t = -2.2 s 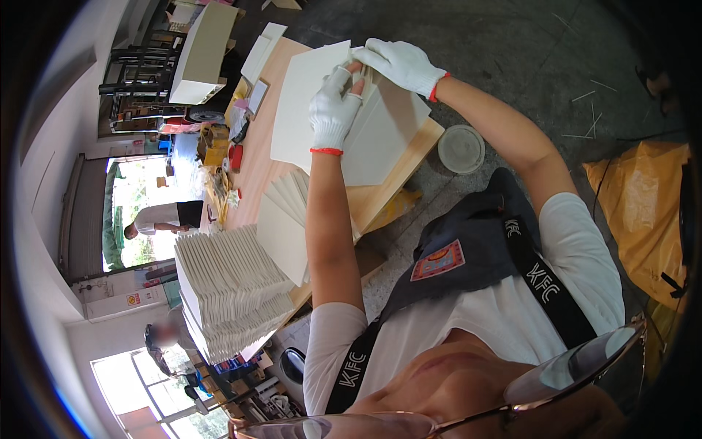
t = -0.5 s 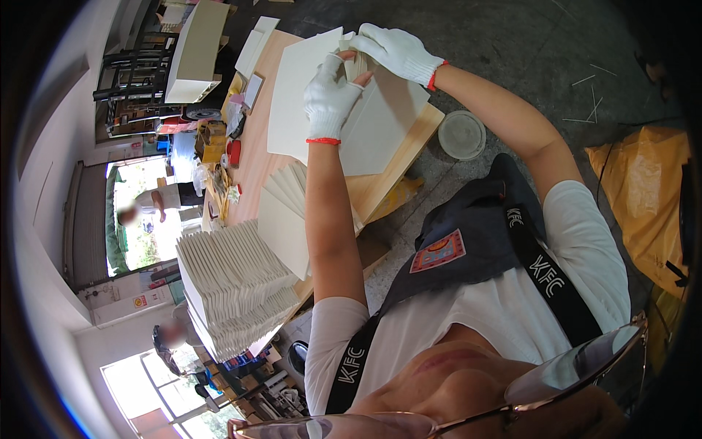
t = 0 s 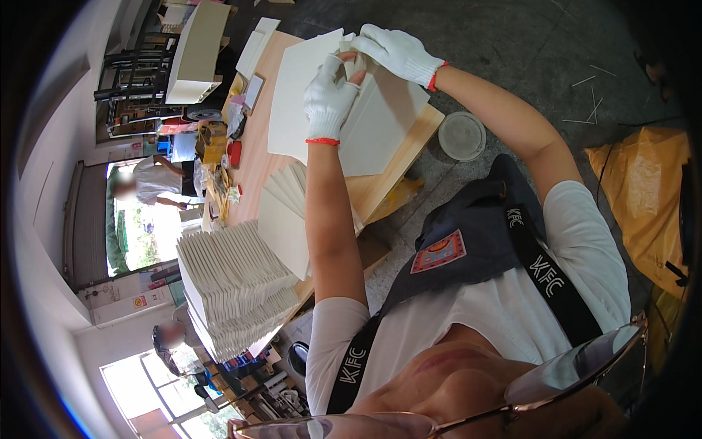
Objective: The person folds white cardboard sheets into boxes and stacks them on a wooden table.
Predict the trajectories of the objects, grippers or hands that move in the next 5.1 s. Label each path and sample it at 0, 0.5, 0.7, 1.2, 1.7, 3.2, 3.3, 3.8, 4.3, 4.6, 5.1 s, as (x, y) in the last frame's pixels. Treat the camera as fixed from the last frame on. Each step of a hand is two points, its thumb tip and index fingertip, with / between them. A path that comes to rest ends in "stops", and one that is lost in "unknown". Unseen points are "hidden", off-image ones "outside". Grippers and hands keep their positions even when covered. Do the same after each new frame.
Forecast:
left hand: (359, 75)/(348, 57) (366, 77)/(358, 56) (357, 69)/(348, 53) (354, 73)/(345, 56) (356, 71)/(345, 52) (363, 78)/(352, 60) (362, 78)/(352, 58) (361, 75)/(357, 57) (358, 76)/(345, 46) (313, 85)/(279, 66) (297, 138)/(296, 130)
right hand: (362, 44)/(362, 44) (374, 54)/(385, 50) (372, 58)/(384, 51) (351, 45)/(358, 50) (357, 44)/(362, 50) (361, 47)/(368, 49) (360, 47)/(368, 49) (362, 44)/(370, 48) (366, 23)/(375, 33) (351, 52)/(353, 64) (361, 57)/(359, 57)

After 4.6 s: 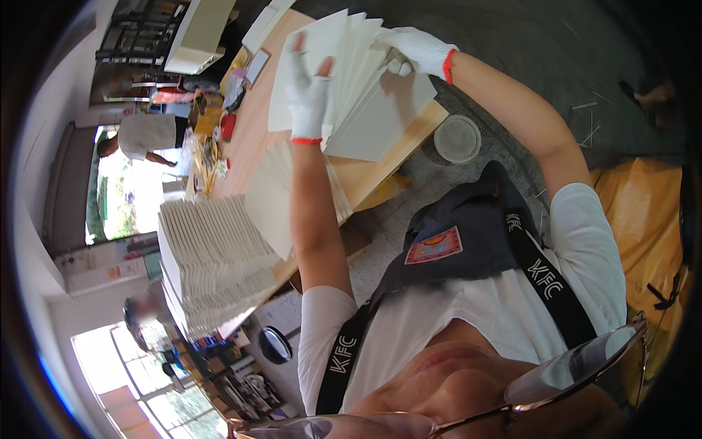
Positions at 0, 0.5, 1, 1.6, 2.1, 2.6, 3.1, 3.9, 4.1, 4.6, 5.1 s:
fanned batch of white cardboard sheets: (324, 77) (317, 82) (247, 165) (270, 204) stops
left hand: (329, 61)/(298, 37) (300, 114)/(300, 106) (268, 200)/(261, 190) (285, 229)/(283, 222) (349, 152)/(337, 129) (364, 64)/(365, 51) (373, 64)/(366, 49) (374, 64)/(369, 48) (369, 59)/(370, 42) (381, 69)/(371, 49) (368, 63)/(373, 48)
right hand: (372, 36)/(371, 49) (382, 42)/(378, 42) (281, 94)/(280, 97) (288, 197)/(304, 194) (391, 66)/(396, 74) (374, 44)/(394, 34) (379, 30)/(379, 32) (379, 36)/(384, 35) (378, 34)/(387, 35) (379, 38)/(383, 34) (392, 46)/(403, 38)

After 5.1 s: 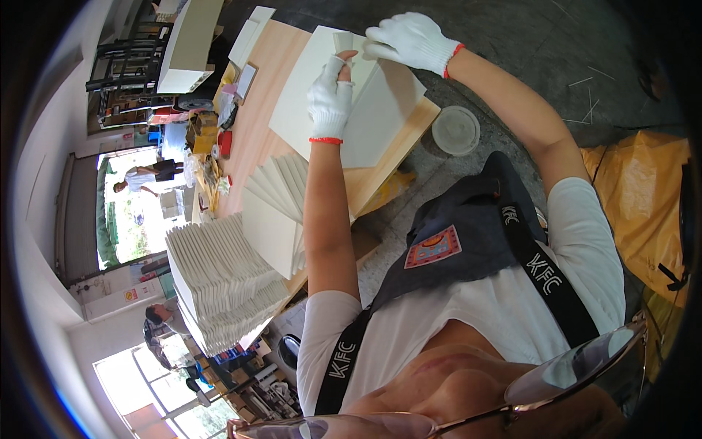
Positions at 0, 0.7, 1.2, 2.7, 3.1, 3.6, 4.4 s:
left hand: (349, 70)/(352, 54) (361, 73)/(350, 55) (360, 71)/(356, 50) (366, 70)/(353, 46) (350, 64)/(354, 50) (365, 69)/(354, 55) (366, 72)/(355, 49)
right hand: (371, 49)/(381, 38) (358, 38)/(362, 39) (371, 54)/(391, 47) (363, 37)/(368, 38) (368, 47)/(372, 37) (362, 37)/(364, 38) (365, 39)/(369, 37)

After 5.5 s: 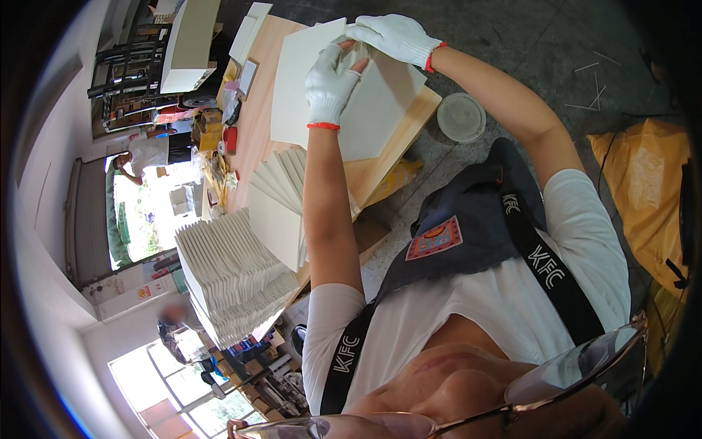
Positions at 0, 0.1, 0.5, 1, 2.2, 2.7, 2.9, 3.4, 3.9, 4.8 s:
left hand: (359, 61)/(347, 45) (359, 61)/(347, 46) (362, 61)/(346, 44) (350, 55)/(340, 39) (364, 62)/(354, 47) (368, 65)/(358, 48) (368, 67)/(361, 45) (362, 60)/(355, 33) (358, 53)/(348, 34) (361, 55)/(341, 30)
right hand: (354, 34)/(359, 35) (354, 34)/(360, 35) (355, 34)/(359, 34) (363, 35)/(376, 32) (361, 33)/(370, 34) (360, 32)/(367, 36) (372, 24)/(377, 32) (370, 48)/(389, 43) (354, 37)/(360, 33) (361, 34)/(366, 34)

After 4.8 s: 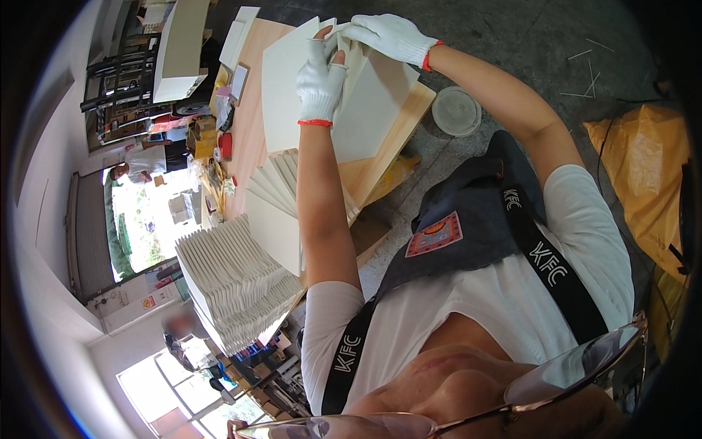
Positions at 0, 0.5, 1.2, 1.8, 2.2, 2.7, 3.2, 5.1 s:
fanned batch of white cardboard sheets: (299, 85) (300, 85) (300, 85) (301, 85) (301, 84) (301, 84) (302, 85) (270, 222)
left hand: (351, 55)/(329, 30) (357, 61)/(335, 33) (343, 54)/(344, 48) (353, 59)/(341, 49) (339, 55)/(332, 33) (358, 63)/(346, 51) (355, 60)/(344, 33) (288, 246)/(288, 236)
right hand: (349, 33)/(355, 33) (349, 33)/(357, 33) (349, 34)/(356, 34) (352, 35)/(359, 35) (353, 34)/(362, 34) (354, 34)/(361, 35) (363, 23)/(365, 22) (272, 210)/(290, 204)

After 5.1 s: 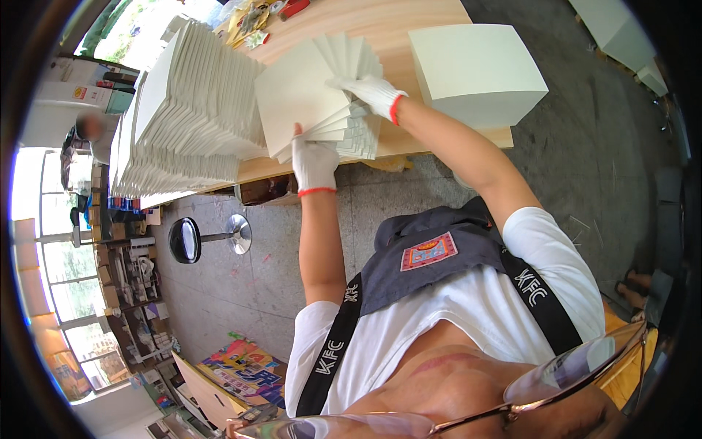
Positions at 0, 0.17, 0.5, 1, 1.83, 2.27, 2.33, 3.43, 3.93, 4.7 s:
thick squared stack of white cardboard: (477, 72) (477, 72) (477, 72) (460, 78) (439, 90) (450, 95) (450, 98) (468, 120) stops
red-seated stool: hidden hidden hidden hidden hidden hidden hidden (465, 312) (481, 289) hidden
left hand: (294, 130)/(299, 122) (326, 173)/(319, 158) (438, 146)/(440, 140) (425, 124)/(418, 125) (411, 159)/(398, 148) (382, 114)/(381, 109) (380, 112)/(378, 107) (415, 132)/(413, 116) (418, 117)/(415, 105) (411, 117)/(409, 109)
right hand: (330, 85)/(340, 98) (399, 105)/(393, 113) (563, 51)/(552, 47) (507, 71)/(494, 77) (483, 55)/(476, 57) (513, 114)/(505, 107) (511, 123)/(505, 115) (459, 278)/(462, 276) (449, 259)/(452, 257) (510, 190)/(512, 188)

